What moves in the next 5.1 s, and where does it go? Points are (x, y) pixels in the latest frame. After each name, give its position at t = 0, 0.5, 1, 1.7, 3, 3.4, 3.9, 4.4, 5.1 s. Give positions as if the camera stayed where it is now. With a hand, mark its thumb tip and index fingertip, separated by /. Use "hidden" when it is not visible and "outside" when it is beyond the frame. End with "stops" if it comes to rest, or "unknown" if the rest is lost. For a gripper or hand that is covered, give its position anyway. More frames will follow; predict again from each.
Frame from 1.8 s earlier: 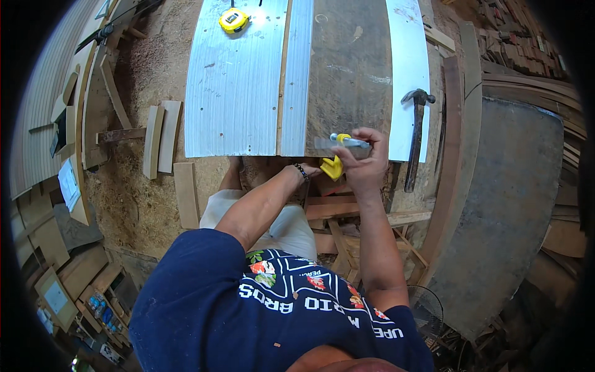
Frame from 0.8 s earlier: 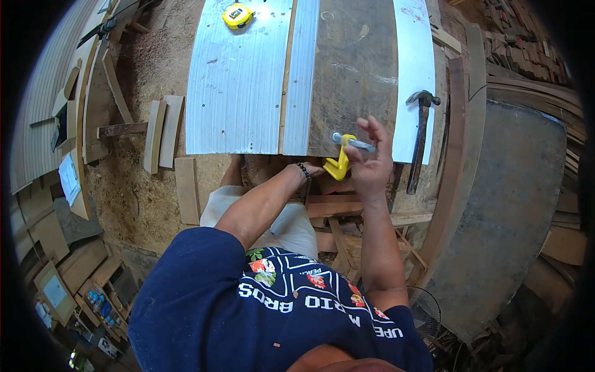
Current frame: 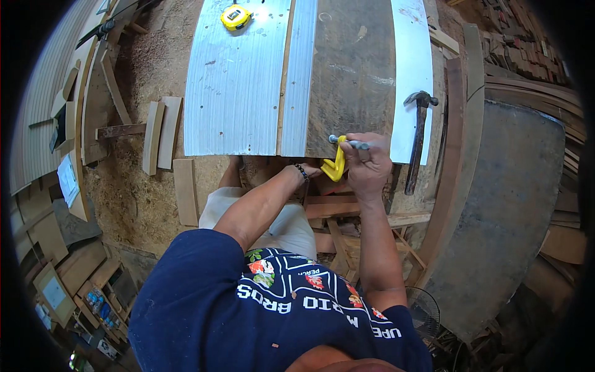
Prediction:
yellow tape measure: (235, 17) (235, 17) (235, 17) (235, 17) (221, 77) (218, 82) (210, 122) (148, 73) outside
left hand: (316, 170)/(311, 169) (315, 172)/(309, 171) (320, 172)/(316, 170) (278, 172)/(277, 181) (226, 97)/(239, 62) (223, 102)/(236, 67) (230, 146)/(249, 95) (162, 76)/(164, 73) outside
right hand: (339, 148)/(355, 129) (339, 147)/(359, 127) (365, 157)/(370, 133) (352, 141)/(340, 142) (352, 161)/(374, 156) (355, 136)/(363, 160) (245, 119)/(250, 119) (286, 110)/(296, 107) (260, 130)/(278, 110)

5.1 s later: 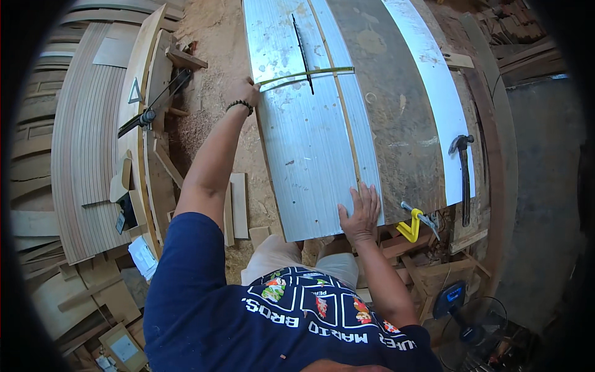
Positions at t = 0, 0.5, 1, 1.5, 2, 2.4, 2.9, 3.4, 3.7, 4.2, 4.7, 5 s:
yellow tape measure: (254, 87) (255, 87) (253, 86) (257, 84) (269, 82) (272, 82) (274, 80) (274, 79) (272, 86) (259, 173) (234, 191) (225, 188)
claw hammer: (465, 173) (465, 173) (465, 173) (465, 173) (467, 167) (467, 165) (461, 200) (461, 212) (458, 194) (452, 170) stops
left hand: (260, 86)/(253, 87) (258, 87)/(251, 87) (259, 84)/(251, 86) (261, 83)/(253, 86) (272, 81)/(265, 82) (273, 80)/(266, 81) (276, 78)/(269, 79) (277, 78)/(269, 79) (278, 82)/(271, 84) (264, 165)/(259, 165) (241, 184)/(237, 185) (237, 180)/(233, 179)

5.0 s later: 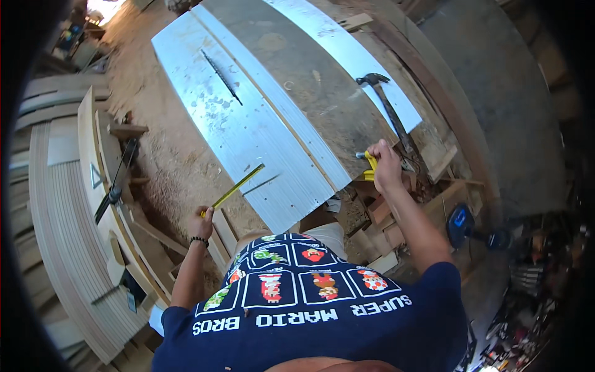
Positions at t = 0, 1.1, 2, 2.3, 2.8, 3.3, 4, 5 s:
yellow tape measure: (204, 215) (219, 243) (208, 249) (187, 229) (200, 152) (150, 131) (163, 78) (164, 80)
left hand: (212, 208)/(209, 210) (224, 232)/(222, 234) (214, 236)/(214, 238) (195, 218)/(195, 222) (226, 152)/(224, 154) (168, 132)/(167, 139) (173, 83)/(171, 89) (174, 86)/(171, 92)
right hand: (381, 141)/(376, 153) (379, 158)/(384, 139) (376, 151)/(389, 150) (355, 161)/(366, 143) (281, 114)/(273, 122) (237, 87)/(245, 82) (231, 90)/(237, 84) (229, 85)/(233, 85)

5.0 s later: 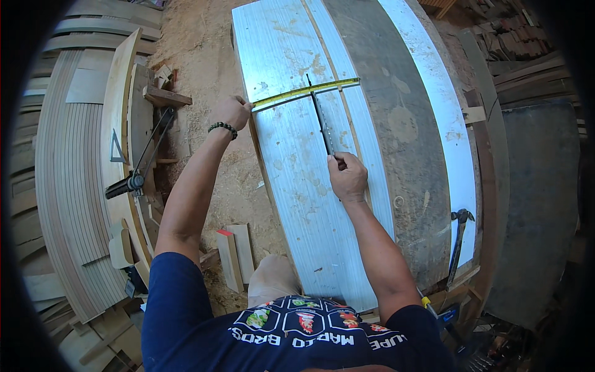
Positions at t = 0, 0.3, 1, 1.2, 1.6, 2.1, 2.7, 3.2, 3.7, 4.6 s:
yellow tape measure: (245, 107) (241, 109) (233, 279) (263, 314) (259, 321) (185, 332) (180, 336) stops
claw hammer: (457, 242) (457, 242) (452, 237) (464, 248) (488, 301) (259, 320) (167, 320) stops
left hand: (252, 104)/(244, 108) (249, 105)/(239, 107) (237, 265)/(232, 264) (252, 291)/(260, 292) (249, 296)/(260, 296) (187, 322)/(186, 326) (281, 348)/(278, 346) (256, 338)/(254, 335) (357, 297)/(365, 285) (379, 272)/(382, 252)
right hand: (333, 157)/(337, 157) (349, 172)/(356, 161) (448, 256)/(457, 255) (456, 257)/(454, 265) (467, 302)/(476, 287) (294, 322)/(297, 317) (188, 321)/(185, 314) (324, 311)/(326, 308) (378, 316)/(378, 313) (425, 229)/(424, 227)

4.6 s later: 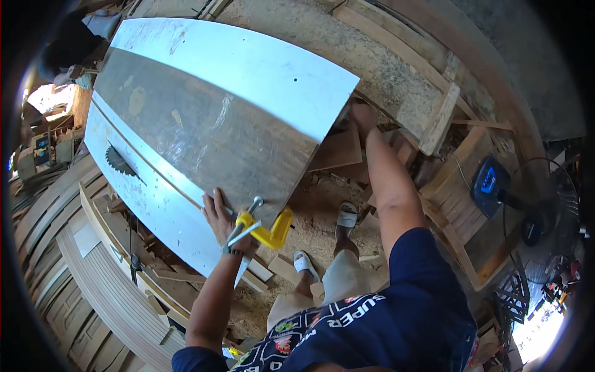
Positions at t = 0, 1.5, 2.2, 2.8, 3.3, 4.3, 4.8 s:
left hand: (243, 209)/(215, 191) (256, 206)/(224, 187) (293, 275)/(285, 258) (282, 319)/(277, 315) (315, 329)/(311, 323) (313, 332)/(313, 329) outside
right hand: (345, 106)/(349, 105) (354, 157)/(356, 156) outside outside outside (374, 298)/(377, 295) (370, 303)/(375, 298)

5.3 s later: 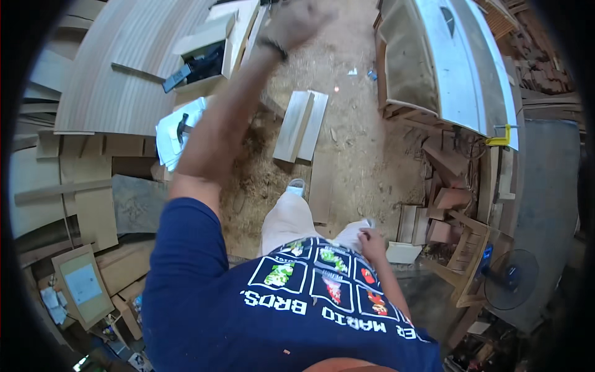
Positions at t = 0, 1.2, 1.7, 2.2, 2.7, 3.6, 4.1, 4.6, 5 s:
thick wooden board: (294, 126) (288, 131) (346, 131) (446, 141) (482, 153) (464, 117) (454, 85) (441, 79) (442, 79)
left hand: (331, 18)/outside (284, 144)/(279, 142) (320, 140)/(333, 142) (418, 120)/(433, 130) (458, 124)/(467, 138) (444, 111)/(443, 126) (462, 116)/(448, 104) (436, 103)/(426, 104) (441, 97)/(429, 101)
right hand: (362, 235)/(363, 233) (337, 252)/(343, 243) (354, 207)/(369, 189) (450, 216)/(464, 202) (485, 224)/(493, 206) (472, 184)/(486, 165) (462, 154)/(472, 140) (474, 169)/(472, 169) (472, 151)/(469, 150)

